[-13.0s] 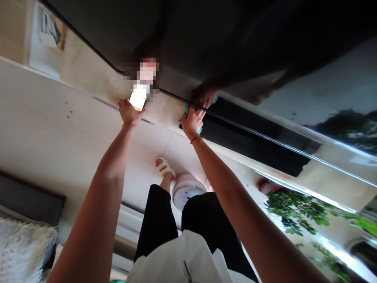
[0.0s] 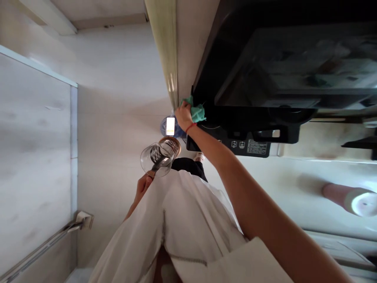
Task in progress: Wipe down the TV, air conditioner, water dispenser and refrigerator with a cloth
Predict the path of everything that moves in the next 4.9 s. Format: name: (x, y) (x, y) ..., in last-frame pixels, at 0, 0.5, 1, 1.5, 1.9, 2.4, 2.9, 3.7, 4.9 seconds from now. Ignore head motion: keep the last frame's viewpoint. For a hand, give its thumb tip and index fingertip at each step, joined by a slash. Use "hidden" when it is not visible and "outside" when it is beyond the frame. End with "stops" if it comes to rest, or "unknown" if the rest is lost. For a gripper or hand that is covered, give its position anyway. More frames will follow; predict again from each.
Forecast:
green cleaning cloth: (194, 111) (206, 109) (202, 141) (213, 150) (203, 140) (263, 152) (232, 138) (213, 143) (253, 132)
glass teapot with copper base: (166, 154) (161, 153) (180, 147) (188, 147) (202, 143) (215, 141) (206, 135) (224, 115) (237, 116)
black kettle: (277, 126) (277, 126) (277, 126) (277, 126) (277, 126) (277, 126) (277, 126) (277, 126) (253, 166)
right hand: (175, 112)/(178, 112) (196, 115)/(189, 107) (206, 144)/(196, 142) (212, 158)/(202, 153) (198, 147)/(189, 140) (256, 164)/(254, 150) (229, 149)/(222, 135) (214, 155)/(204, 145) (258, 120)/(256, 113)

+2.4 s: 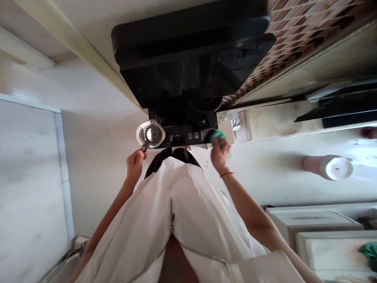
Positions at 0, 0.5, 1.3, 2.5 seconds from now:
green cleaning cloth: (217, 138) (191, 132) (177, 139) (208, 123)
glass teapot with copper base: (150, 134) (148, 132) (165, 114) (172, 113)
black kettle: (203, 112) (203, 112) (203, 112) (191, 148)
left hand: (141, 150)/(142, 160) (139, 147)/(139, 157) (154, 114)/(154, 125) (191, 164)/(185, 177)
right hand: (213, 149)/(212, 138) (190, 141)/(184, 131) (179, 149)/(170, 142) (208, 113)/(208, 107)

